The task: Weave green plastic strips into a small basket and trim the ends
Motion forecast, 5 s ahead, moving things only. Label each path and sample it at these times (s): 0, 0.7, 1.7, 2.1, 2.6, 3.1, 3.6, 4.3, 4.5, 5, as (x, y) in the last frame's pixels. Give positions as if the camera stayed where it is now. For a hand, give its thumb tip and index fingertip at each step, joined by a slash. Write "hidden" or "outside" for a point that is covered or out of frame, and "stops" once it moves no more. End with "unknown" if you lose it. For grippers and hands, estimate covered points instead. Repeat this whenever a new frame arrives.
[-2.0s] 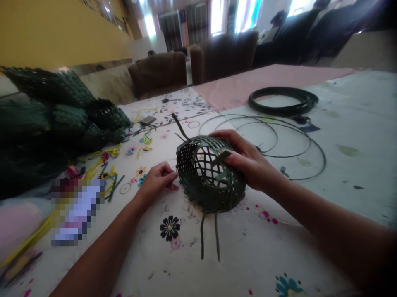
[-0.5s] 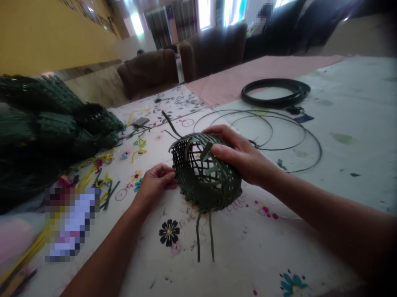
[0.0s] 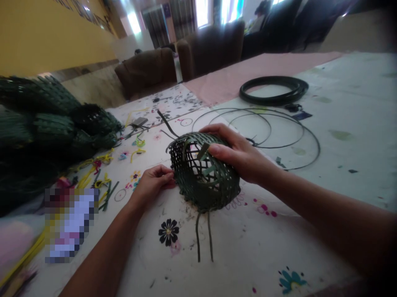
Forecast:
left hand: (177, 174)/(171, 175) (178, 174)/(176, 171) (177, 174)/(174, 172) (177, 174)/(172, 173) (177, 174)/(173, 173) (179, 174)/(175, 175) (180, 173)/(172, 178) (184, 170)/(173, 176) (183, 171)/(175, 175) (177, 173)/(174, 175)

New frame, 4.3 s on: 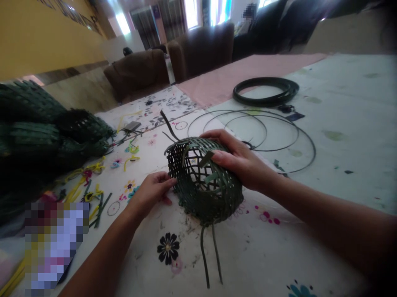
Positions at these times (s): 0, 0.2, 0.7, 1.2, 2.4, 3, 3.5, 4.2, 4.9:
left hand: (182, 179)/(170, 185) (181, 180)/(173, 184) (174, 183)/(171, 184) (177, 181)/(172, 187) (172, 180)/(171, 179) (172, 178)/(170, 175) (176, 180)/(173, 179) (175, 177)/(170, 174) (174, 177)/(172, 175)
right hand: (208, 154)/(202, 142) (208, 154)/(202, 142) (207, 154)/(203, 141) (206, 154)/(200, 142) (208, 149)/(203, 140) (209, 148)/(202, 141) (206, 150)/(202, 142) (211, 144)/(205, 140) (212, 144)/(207, 139)

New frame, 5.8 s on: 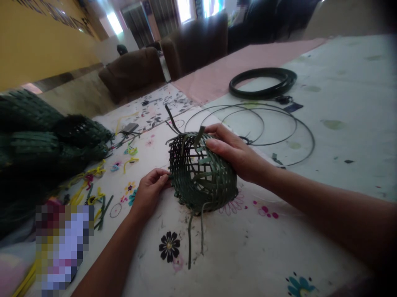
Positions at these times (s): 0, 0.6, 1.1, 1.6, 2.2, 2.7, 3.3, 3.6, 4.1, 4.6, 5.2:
small green woven basket with loose strip ends: (203, 172) (203, 173) (202, 173) (202, 174) (202, 176) (201, 178) (201, 179) (201, 179) (200, 181) stops
left hand: (170, 175)/(169, 175) (170, 176)/(168, 176) (171, 176)/(168, 177) (174, 175)/(169, 175) (176, 178)/(171, 180) (177, 179)/(173, 179) stops
right hand: (205, 140)/(201, 137) (205, 142)/(202, 139) (205, 142)/(201, 140) (205, 143)/(200, 140) (202, 149)/(198, 140) (202, 152)/(197, 142) (203, 152)/(196, 141) (204, 153)/(196, 140) (200, 160)/(193, 141) stops

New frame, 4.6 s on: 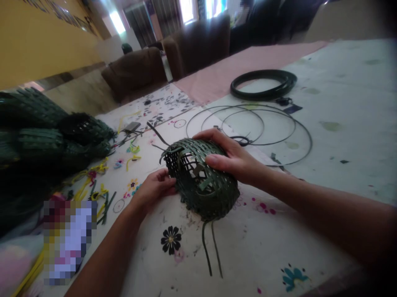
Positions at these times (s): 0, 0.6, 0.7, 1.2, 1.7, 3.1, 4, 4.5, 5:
small green woven basket with loose strip ends: (202, 179) (201, 179) (201, 178) (202, 177) (202, 178) (198, 179) (154, 184) (152, 185) (151, 192)
black-handled scissors: (236, 139) (236, 139) (236, 139) (236, 139) (236, 139) (236, 139) (218, 145) (217, 147) (221, 147)
right hand: (202, 160)/(195, 142) (202, 159)/(197, 141) (202, 158)/(197, 141) (204, 157)/(198, 140) (203, 155)/(197, 140) (210, 141)/(195, 137) (227, 149)/(224, 142) (225, 154)/(218, 141) (227, 154)/(221, 141)

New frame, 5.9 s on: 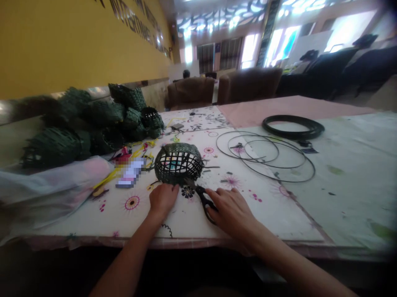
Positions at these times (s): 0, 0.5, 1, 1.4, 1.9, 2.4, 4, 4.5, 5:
black-handled scissors: (204, 197) (202, 197) (206, 195) (204, 188) (198, 184) (203, 180) (198, 176) (192, 177) (203, 189)
left hand: (178, 185)/(173, 196) (174, 192)/(181, 185) (182, 196)/(183, 188) stops
right hand: (211, 206)/(206, 193) (213, 205)/(206, 196) (216, 202)/(210, 195) (216, 191)/(210, 190) (209, 185)/(206, 186) (215, 183)/(209, 182) (208, 177)/(209, 180) (203, 177)/(202, 180) (215, 192)/(212, 190)

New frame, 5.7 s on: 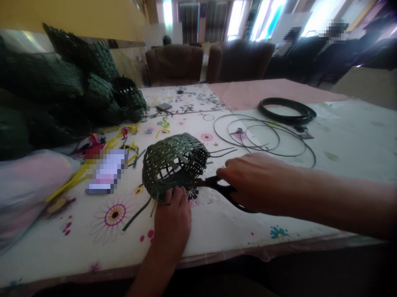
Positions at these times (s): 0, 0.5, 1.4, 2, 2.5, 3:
small green woven basket with loose strip ends: (174, 167) (173, 167) (173, 166) (170, 166) (170, 166) (163, 168)
black-handled scissors: (217, 185) (223, 193) (217, 210) (227, 206) (235, 174) (239, 177)
right hand: (235, 186)/(232, 186) (242, 199)/(235, 195) (232, 224)/(225, 217) (245, 219)/(234, 203) (241, 183)/(238, 180) (186, 185)/(188, 184)

